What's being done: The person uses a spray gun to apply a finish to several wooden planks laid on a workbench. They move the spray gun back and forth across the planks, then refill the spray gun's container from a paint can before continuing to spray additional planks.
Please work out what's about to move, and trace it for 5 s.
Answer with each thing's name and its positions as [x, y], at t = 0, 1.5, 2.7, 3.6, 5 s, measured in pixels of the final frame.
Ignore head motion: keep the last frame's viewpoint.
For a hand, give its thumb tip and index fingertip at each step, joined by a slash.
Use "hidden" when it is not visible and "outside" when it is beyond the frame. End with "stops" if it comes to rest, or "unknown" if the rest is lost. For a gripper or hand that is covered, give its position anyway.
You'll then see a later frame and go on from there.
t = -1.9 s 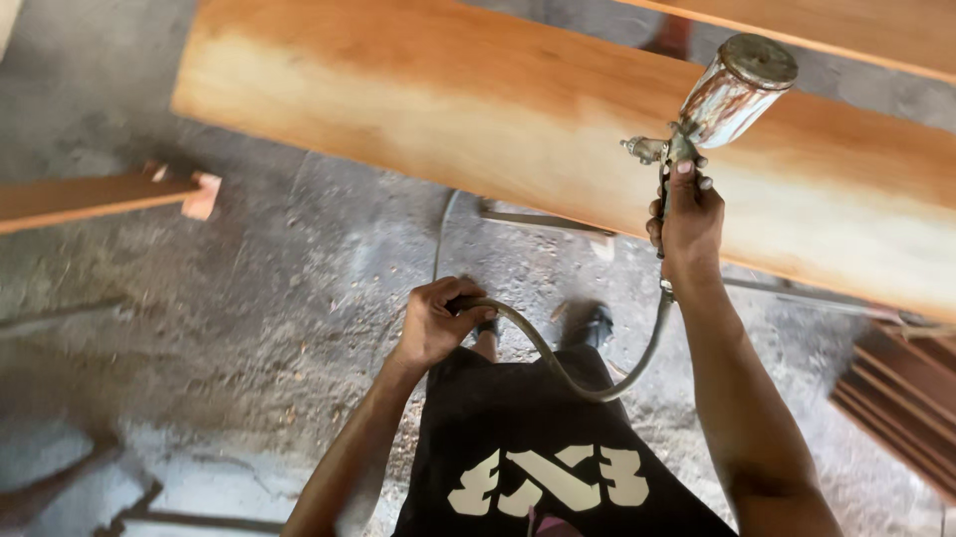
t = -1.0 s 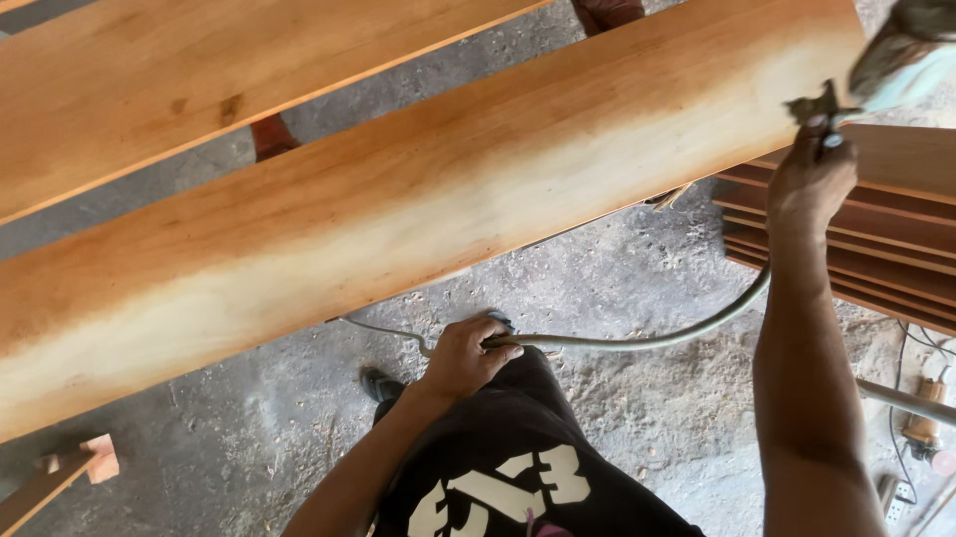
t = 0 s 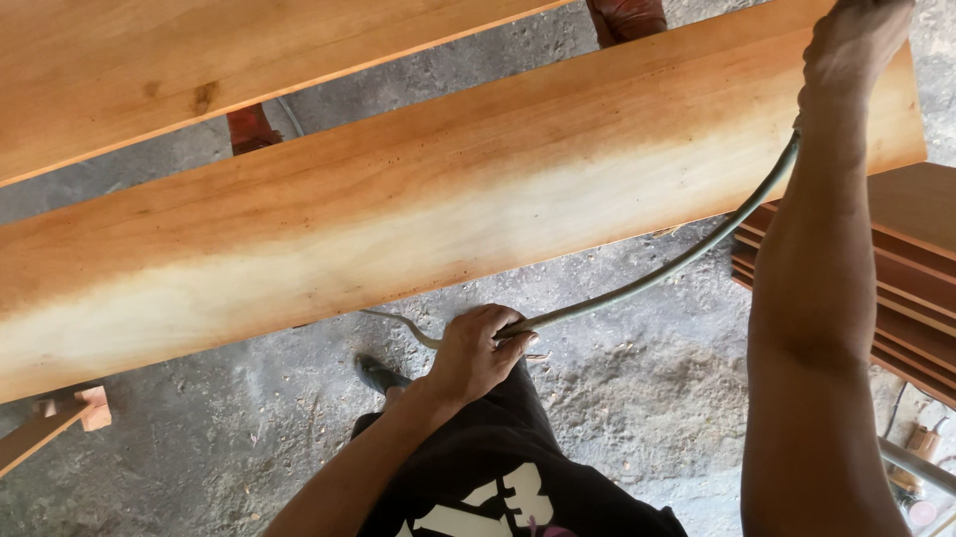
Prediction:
metal spray gun with cup: hidden outside [160, 261] outside [646, 233]
gray air hose: [665, 272] [731, 379] [252, 510] [184, 521] [510, 441]
left hand: [534, 337]/[522, 330] [565, 393]/[563, 377] outside outside [376, 414]/[369, 394]
right hand: outside/[847, 8] outside/[924, 170] [162, 271]/[194, 286] outside/[1, 330] [656, 243]/[635, 244]

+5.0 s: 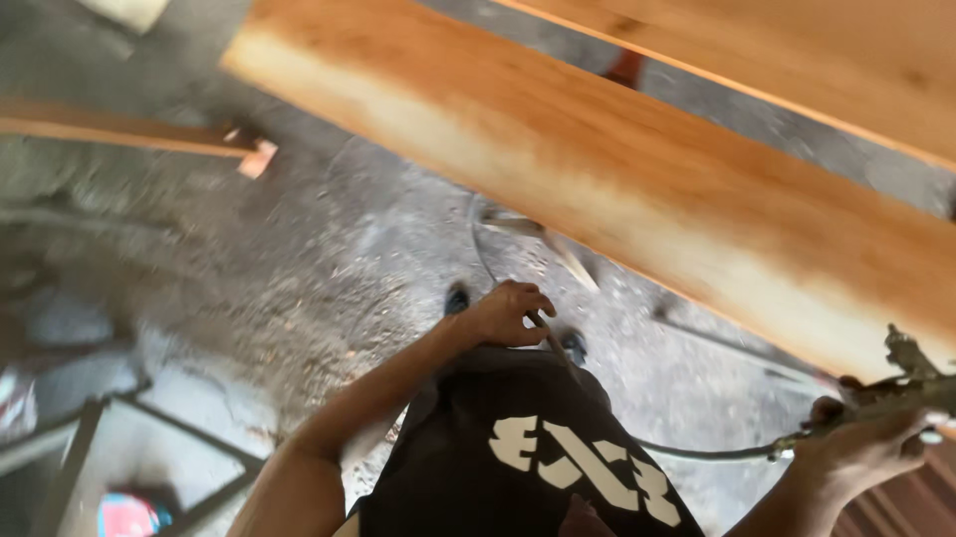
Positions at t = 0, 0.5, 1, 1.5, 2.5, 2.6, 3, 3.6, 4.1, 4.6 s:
metal spray gun with cup: [919, 391] [565, 145] [371, 11] outside outside outside outside outside outside outside
gray air hose: [642, 443] [406, 270] [286, 198] [265, 106] outside outside outside hidden hidden hidden
left hand: [546, 334]/[551, 315] [354, 215]/[357, 209] [219, 142]/[214, 121] [196, 100]/[195, 96] outside outside outside outside outside outside
right hand: [929, 404]/[889, 391] [547, 174]/[545, 174] [358, 49]/[370, 36] outside outside outside outside outside outside outside

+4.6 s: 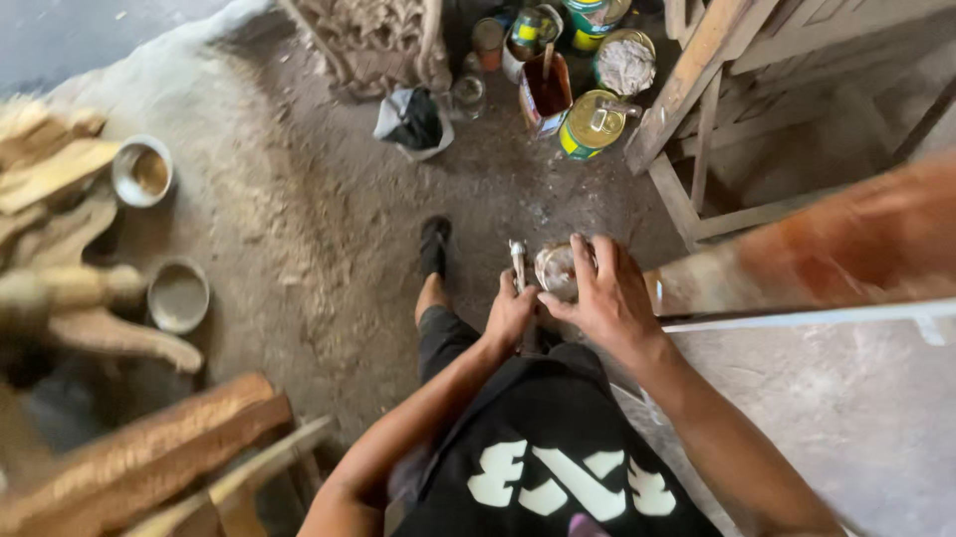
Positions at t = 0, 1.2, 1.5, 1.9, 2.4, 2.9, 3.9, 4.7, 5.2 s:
metal spray gun with cup: [533, 268] [490, 198] [494, 199] [494, 203] [491, 198] [482, 189] [480, 171] [505, 179] [507, 182]
round metal cup lid: [565, 268] [577, 142] [578, 124] stops
open rectangular Davies paint can: [545, 92] [545, 92] [545, 92] [545, 92] [545, 92] [542, 106] [570, 170] [592, 204] [599, 215]
wooden-handled stirring brush: [548, 63] [537, 76] [536, 78] [549, 101] [539, 97] [528, 111] [548, 154] [574, 185] [581, 195]
left hand: [535, 284]/[524, 268] [490, 206]/[487, 198] [493, 207]/[489, 199] [494, 210]/[485, 205] [491, 206]/[486, 198] [483, 198]/[483, 190] [481, 179]/[472, 170] [503, 190]/[487, 181] [506, 195]/[491, 185]

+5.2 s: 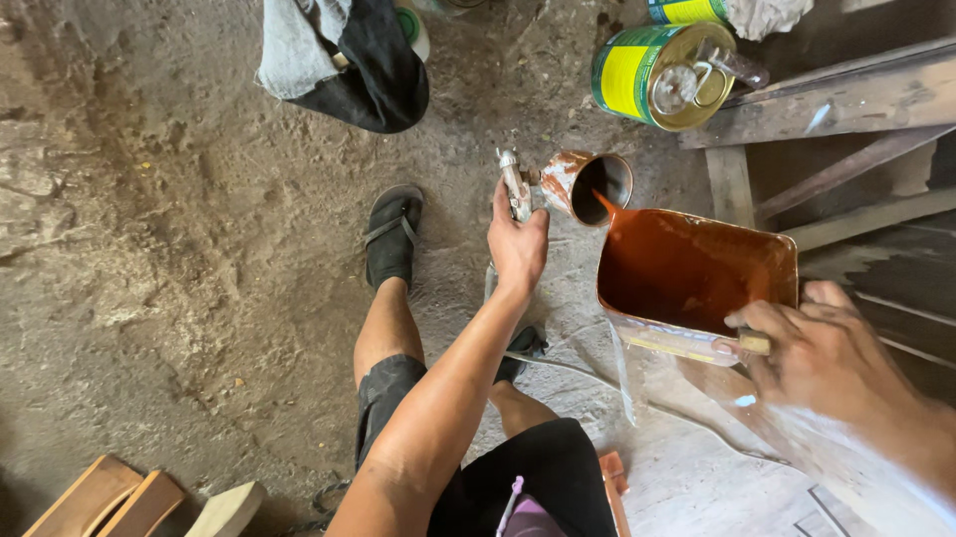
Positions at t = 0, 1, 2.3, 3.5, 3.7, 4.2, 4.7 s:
metal spray gun with cup: [538, 183] [544, 191] [486, 166] [524, 176] [538, 204] outside outside
round metal cup lid: [674, 90] [674, 90] [674, 90] [684, 97] [737, 182] outside outside
gray air hose: [515, 355] [516, 356] [482, 334] [499, 336] [504, 348] outside outside
open rectangular Davies paint can: [696, 283] [690, 290] [602, 54] [619, 38] stops
wooden-handled stirring brush: [747, 337] [736, 342] [610, 107] hidden hidden hidden hidden
left hand: [538, 214]/[502, 176] [543, 221]/[507, 177] [495, 198]/[468, 165] [527, 207]/[519, 176] [537, 239]/[519, 193] outside/[712, 517] outside
right hand: [759, 350]/[749, 327] [755, 353]/[741, 319] [599, 82]/[612, 80] [642, 98]/[696, 35] [688, 180]/[762, 145] outside outside

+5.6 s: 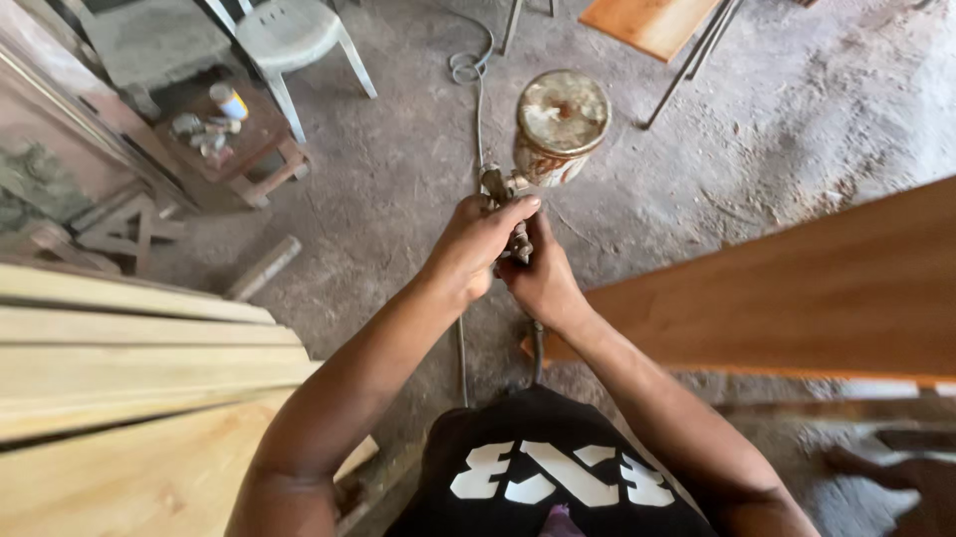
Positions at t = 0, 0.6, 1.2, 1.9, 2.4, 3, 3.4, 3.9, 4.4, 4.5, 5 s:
metal spray gun with cup: [518, 186] [493, 39] outside outside outside outside outside outside outside outside outside
round metal cup lid: [565, 110] outside outside outside outside outside outside outside outside outside outside
gray air hose: [538, 358] [563, 171] [523, 69] [651, 20] [670, 37] [710, 37] [730, 61] [754, 31] [781, 33] [785, 31] outside
left hand: [535, 201]/[533, 208] outside [606, 24]/[616, 21] outside outside outside [726, 94]/[714, 101] [760, 81]/[757, 87] [785, 67]/[782, 72] [785, 63]/[783, 69] [786, 28]/[777, 31]
right hand: [497, 261]/[510, 204] [487, 74]/[493, 63] outside outside outside outside outside outside outside outside outside

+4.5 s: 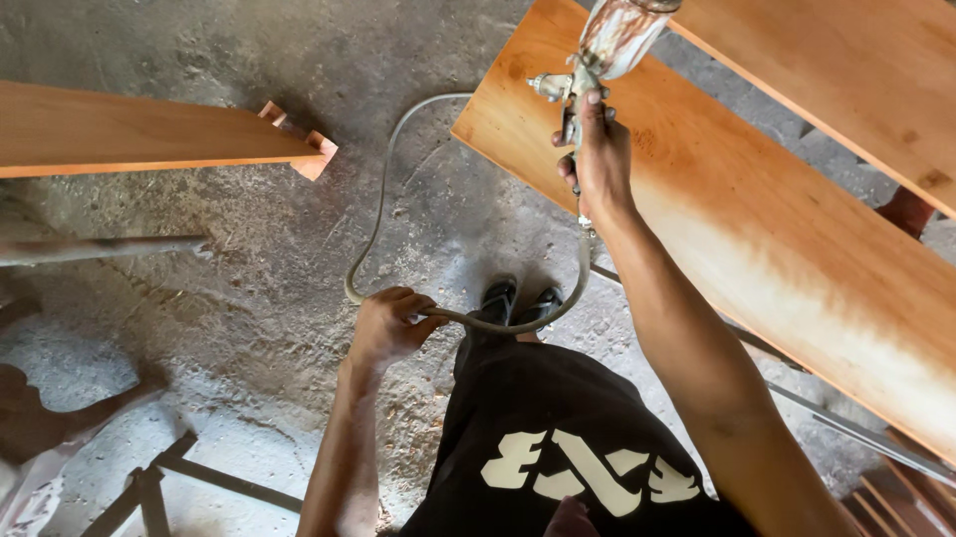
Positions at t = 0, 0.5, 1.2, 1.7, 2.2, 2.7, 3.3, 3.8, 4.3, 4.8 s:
metal spray gun with cup: [587, 75] [741, 228] outside outside outside outside [765, 260] [589, 149] [837, 336] outside
round metal cup lid: [829, 114] [825, 175] outside outside outside outside [844, 214] [886, 259] [924, 299] outside
gray air hose: [515, 328] [601, 395] [769, 518] outside outside outside [663, 473] [558, 415] [703, 497] outside
left hand: [448, 317]/[435, 311] [524, 332]/[518, 317] [697, 422]/[691, 409] outside/[876, 533] outside [819, 511]/[816, 495] [559, 420]/[552, 411] [477, 425]/[468, 422] [626, 400]/[620, 388] [820, 499]/[815, 484]
right hand: [599, 92]/[572, 121] [749, 254]/[716, 275] outside outside outside outside [765, 278]/[737, 291] [599, 161]/[579, 184] [842, 359]/[807, 373] outside

